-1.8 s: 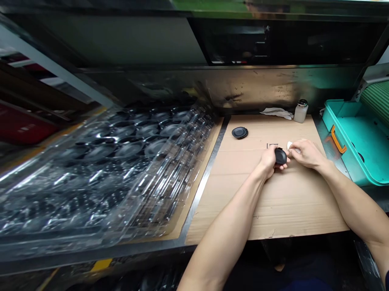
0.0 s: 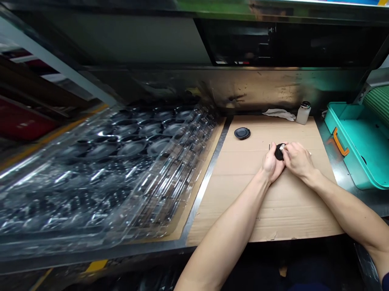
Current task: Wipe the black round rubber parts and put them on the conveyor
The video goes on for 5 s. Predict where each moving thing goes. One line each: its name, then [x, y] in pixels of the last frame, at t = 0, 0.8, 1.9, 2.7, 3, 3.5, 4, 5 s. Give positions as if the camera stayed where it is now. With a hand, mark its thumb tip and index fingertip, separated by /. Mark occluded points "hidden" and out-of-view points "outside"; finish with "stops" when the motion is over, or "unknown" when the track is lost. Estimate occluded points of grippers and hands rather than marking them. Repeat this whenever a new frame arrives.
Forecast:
black round rubber part: [280, 152] [281, 151] [276, 148] [269, 147] [272, 149] [276, 150] [269, 147] [278, 152]
small white cloth: [283, 148] [284, 151] hidden [306, 144] [306, 144] [306, 144] [306, 144] [282, 149]
cream sponge pad: [298, 153] [298, 153] [284, 143] [292, 150] [281, 147] [287, 142] [286, 148] hidden
left hand: [273, 143]/[287, 143] [274, 143]/[288, 142] [271, 143]/[276, 140] [261, 141]/[272, 137] [266, 142]/[275, 137] [271, 143]/[280, 141] [262, 142]/[272, 137] [266, 138]/[284, 151]
right hand: [281, 153]/[281, 155] [282, 150]/[282, 155] [283, 150]/[284, 144] [290, 155]/[290, 149] [280, 154]/[277, 145] [285, 150]/[282, 142] [284, 155]/[282, 148] [281, 153]/[277, 148]

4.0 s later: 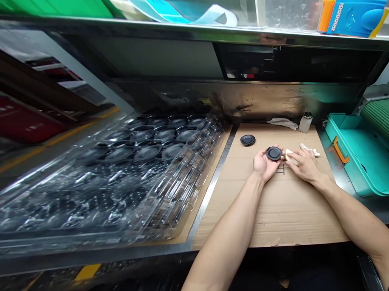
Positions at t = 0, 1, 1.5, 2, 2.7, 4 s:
black round rubber part: [274, 154] [282, 158] [282, 159] [282, 159] [268, 152] [282, 154]
small white cloth: [311, 150] [288, 155] [288, 156] [288, 165] [317, 162] [317, 162]
left hand: [267, 148]/[276, 144] [272, 145]/[288, 158] [268, 144]/[286, 161] [268, 145]/[285, 158] [257, 145]/[275, 146] [298, 159]/[278, 136]
right hand: [288, 162]/[286, 155] [285, 160]/[281, 154] [289, 163]/[284, 159] [286, 170]/[283, 169] [287, 167]/[284, 160] [292, 160]/[290, 155]

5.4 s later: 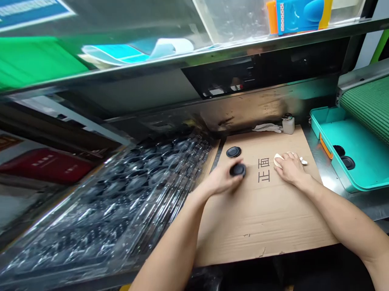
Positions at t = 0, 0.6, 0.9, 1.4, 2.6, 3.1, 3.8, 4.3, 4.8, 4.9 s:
black round rubber part: [238, 170] hidden hidden hidden [230, 197] stops
black round rubber part: hidden outside outside [346, 103] [266, 160] [266, 159] [267, 160] [269, 161] [268, 159] [265, 161]
cream sponge pad: [278, 160] hidden hidden hidden [238, 155] [243, 155] [238, 167] [245, 158] [252, 156] [245, 164]
left hand: [240, 175]/[242, 158] [337, 154]/[339, 145] outside [348, 108]/[338, 97] [261, 154]/[269, 151] [259, 154]/[268, 152] [261, 154]/[270, 155] [262, 155]/[271, 153] stops

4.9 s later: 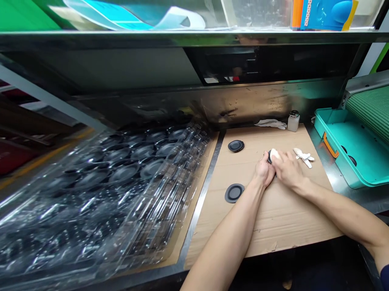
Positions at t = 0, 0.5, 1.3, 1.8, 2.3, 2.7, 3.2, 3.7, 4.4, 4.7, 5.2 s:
black round rubber part: [271, 157] [272, 156] [268, 154] [277, 158] [280, 160] [277, 159] [278, 154] [277, 158] [266, 155] [271, 156] [271, 156]
small white cloth: [305, 157] [305, 157] [289, 151] [280, 151] [282, 151] [285, 157] [275, 161] [279, 165] [306, 157] stops
cream sponge pad: [274, 154] [276, 156] [286, 159] [286, 159] [286, 159] [286, 159] [286, 159] [286, 159] [285, 150] [276, 154] [280, 151]
left hand: [266, 150]/[276, 147] [265, 150]/[276, 148] [260, 148]/[270, 146] [270, 151]/[279, 151] [274, 151]/[282, 153] [271, 151]/[279, 152] [270, 151]/[282, 147] [270, 150]/[280, 153] [260, 151]/[269, 146] [265, 151]/[275, 149] [264, 151]/[271, 149]
right hand: [275, 162]/[271, 154] [277, 164]/[271, 157] [288, 153]/[286, 151] [281, 157]/[281, 158] [282, 153]/[282, 153] [283, 160]/[284, 158] [273, 162]/[273, 164] [278, 165]/[278, 167] [286, 156]/[283, 151] [275, 162]/[272, 158] [280, 159]/[277, 154]

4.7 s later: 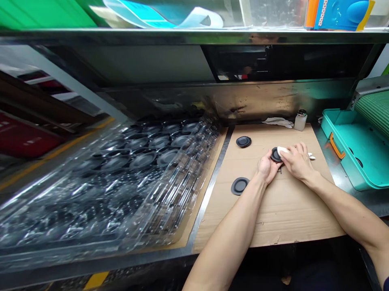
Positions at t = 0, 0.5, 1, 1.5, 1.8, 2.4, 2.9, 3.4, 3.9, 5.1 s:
black round rubber part: [277, 154] [277, 155] [261, 152] [271, 156] [281, 163] [282, 166] [285, 168] [286, 169] [279, 162] [280, 164]
small white cloth: [311, 156] [311, 156] [311, 156] [297, 150] [281, 155] [285, 158] [293, 162] [294, 162] [292, 157] [283, 155]
cream sponge pad: [282, 152] [286, 150] [283, 161] [291, 163] hidden hidden hidden hidden hidden hidden
left hand: [271, 150]/[280, 148] [270, 149]/[277, 148] [249, 147]/[268, 145] [259, 144]/[279, 152] [274, 145]/[287, 162] [278, 146]/[288, 166] [284, 149]/[291, 169] [283, 149]/[290, 170] [270, 147]/[287, 161] [275, 147]/[287, 164]
right hand: [281, 161]/[278, 157] [285, 158]/[282, 153] [282, 168]/[282, 162] [299, 149]/[299, 150] [285, 155]/[283, 157] [287, 157]/[286, 160] [288, 160]/[291, 165] [292, 161]/[292, 166] [287, 155]/[285, 159] [284, 155]/[281, 156]

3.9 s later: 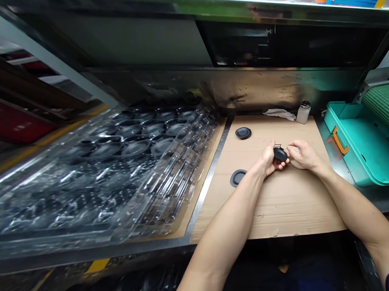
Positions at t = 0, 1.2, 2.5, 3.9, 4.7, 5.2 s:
small white cloth: [295, 150] [285, 148] [313, 155] [293, 149] [289, 151] [288, 150]
cream sponge pad: hidden hidden [277, 149] [294, 159] stops
left hand: [272, 139]/[288, 154] [276, 140]/[289, 157] [272, 142]/[284, 140] [275, 138]/[289, 153] [287, 142]/[292, 162] [287, 143]/[292, 162]
right hand: [289, 148]/[287, 152] [286, 148]/[282, 149] [280, 155]/[279, 153] [293, 147]/[290, 145] [291, 152]/[289, 156] [291, 152]/[290, 157]

